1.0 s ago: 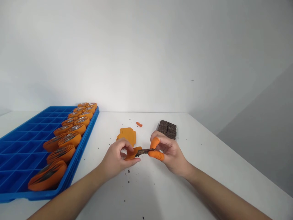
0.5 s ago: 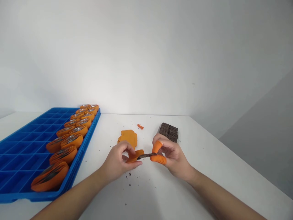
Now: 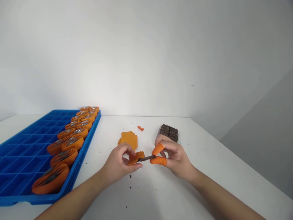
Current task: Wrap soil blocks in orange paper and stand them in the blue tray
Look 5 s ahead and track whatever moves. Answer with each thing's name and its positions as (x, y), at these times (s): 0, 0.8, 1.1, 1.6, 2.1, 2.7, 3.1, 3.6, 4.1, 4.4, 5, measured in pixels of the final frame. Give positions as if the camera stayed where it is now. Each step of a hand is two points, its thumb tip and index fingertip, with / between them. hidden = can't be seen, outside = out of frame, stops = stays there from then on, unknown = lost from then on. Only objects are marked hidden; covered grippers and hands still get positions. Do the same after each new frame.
thin dark brown soil block: (147, 158) (147, 156) (146, 155) (145, 154) (146, 154) (147, 154) (147, 155) (146, 156) (146, 153) stops
left hand: (142, 165)/(133, 157) (142, 168)/(134, 157) (142, 169)/(134, 157) (142, 168)/(134, 158) (142, 169)/(134, 157) (142, 169)/(134, 156) (139, 167)/(136, 155) (138, 165)/(137, 156) (140, 160)/(136, 162) (139, 157)/(132, 162) (139, 158)/(136, 159)
right hand: (149, 160)/(155, 158) (152, 156)/(153, 154) (152, 154)/(152, 151) (153, 152)/(150, 149) (154, 152)/(150, 150) (156, 152)/(155, 158) (157, 152)/(156, 159) (155, 153)/(155, 159) (150, 152)/(147, 149) (151, 148)/(148, 148) (150, 146)/(152, 152)

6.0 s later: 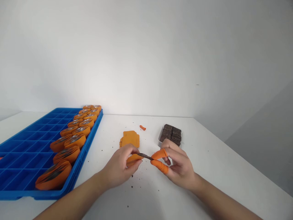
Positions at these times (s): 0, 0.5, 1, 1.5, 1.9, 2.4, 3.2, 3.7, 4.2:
thin dark brown soil block: (146, 156) (146, 157) (151, 156) (153, 146) (154, 146) (152, 152) (150, 154) (149, 156) (148, 158)
left hand: (139, 160)/(138, 157) (137, 157)/(137, 156) (139, 158)/(139, 155) (139, 156)/(142, 160) (139, 159)/(142, 159) (139, 156)/(124, 161) (133, 159)/(122, 159) (140, 162)/(128, 158) (142, 163)/(130, 155)
right hand: (153, 158)/(155, 161) (155, 162)/(155, 161) (158, 154)/(158, 157) (161, 145)/(162, 150) (161, 144)/(161, 148) (159, 147)/(160, 153) (158, 149)/(159, 156) (157, 151)/(159, 159) (155, 153)/(155, 157)

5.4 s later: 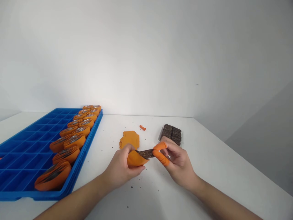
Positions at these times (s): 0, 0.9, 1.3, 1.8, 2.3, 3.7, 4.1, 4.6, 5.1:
thin dark brown soil block: (146, 154) (146, 154) (146, 155) (146, 157) (145, 157) (140, 172) (142, 168) (141, 158) (142, 156)
orange paper wrapper: (136, 159) (136, 160) (137, 161) (137, 161) (136, 161) (135, 164) (135, 166) (135, 162) (135, 162)
left hand: (143, 167)/(135, 156) (142, 167)/(135, 157) (145, 170)/(135, 158) (144, 169)/(135, 157) (145, 169)/(134, 157) (140, 163)/(131, 163) (139, 167)/(134, 160) (141, 165)/(132, 159) (141, 166)/(132, 158)
right hand: (152, 151)/(158, 157) (155, 148)/(164, 158) (151, 149)/(158, 158) (161, 149)/(150, 152) (162, 152)/(148, 154) (157, 178)/(161, 183) (149, 169)/(152, 171) (147, 158)/(152, 163) (144, 156)/(150, 161)

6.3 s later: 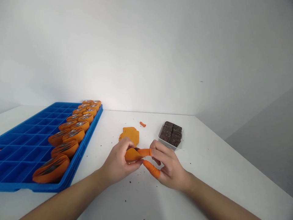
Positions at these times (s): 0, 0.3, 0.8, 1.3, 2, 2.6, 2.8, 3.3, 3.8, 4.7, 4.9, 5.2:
orange paper wrapper: (133, 156) (133, 157) (135, 157) (136, 158) (136, 156) (138, 154) (139, 155) stops
left hand: (139, 159)/(131, 152) (138, 160)/(131, 154) (138, 160)/(132, 156) (142, 164)/(136, 152) (140, 154)/(141, 156) (137, 152)/(139, 157) (139, 154)/(141, 154) (141, 158)/(140, 156) (140, 157)/(136, 163) (141, 156)/(136, 161) (141, 158)/(134, 163) (139, 159)/(137, 162)
right hand: (145, 160)/(139, 155) (144, 163)/(138, 160) (145, 158)/(143, 151) (144, 155)/(145, 158) (147, 150)/(147, 154) (142, 156)/(143, 152) (143, 156)/(144, 154) (146, 157)/(145, 158) (146, 158)/(146, 156) (146, 160)/(146, 158) (147, 159)/(149, 163) (146, 159)/(147, 158)

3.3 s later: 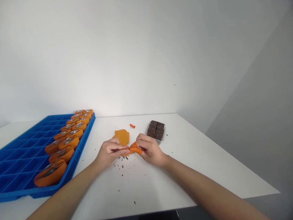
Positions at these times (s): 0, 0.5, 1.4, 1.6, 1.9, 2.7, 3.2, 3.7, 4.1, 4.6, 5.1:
orange paper wrapper: (128, 151) (128, 151) (128, 148) (128, 150) (128, 151) (39, 116) (44, 131) (58, 132) (63, 127) (65, 129) (65, 131)
left hand: (129, 150)/(129, 150) (128, 149)/(126, 155) (128, 148)/(126, 154) (129, 150)/(124, 156) (127, 151)/(126, 155) (33, 117)/(34, 117) (36, 131)/(40, 132) (54, 134)/(56, 135) (58, 128)/(59, 130) (60, 131)/(62, 132) (63, 134)/(64, 137)
right hand: (132, 148)/(133, 150) (132, 149)/(134, 149) (132, 150)/(133, 150) (133, 149)/(136, 153) (133, 151)/(134, 151) (138, 142)/(137, 129) (140, 136)/(137, 128) (138, 137)/(134, 130) stops

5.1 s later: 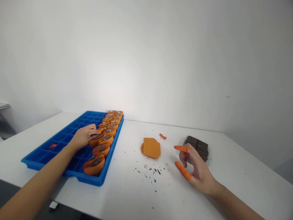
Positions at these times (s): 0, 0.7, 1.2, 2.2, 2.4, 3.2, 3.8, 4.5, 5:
orange paper wrapper: (152, 147) (152, 147) (152, 147) (151, 148) (152, 149) (161, 158) (173, 172) (171, 174) (168, 171)
left hand: (100, 134)/(100, 137) (101, 135)/(99, 130) (96, 126)/(93, 124) (153, 158)/(152, 157) (153, 160)/(152, 155) (164, 157)/(167, 160) (176, 174)/(181, 175) (172, 175)/(180, 177) (169, 171)/(174, 175)
right hand: (178, 159)/(174, 149) (177, 160)/(173, 150) (178, 160)/(173, 157) (179, 156)/(177, 164) (181, 155)/(177, 163) (172, 160)/(173, 163) (173, 170)/(179, 176) (183, 160)/(186, 163) (197, 156)/(199, 156)

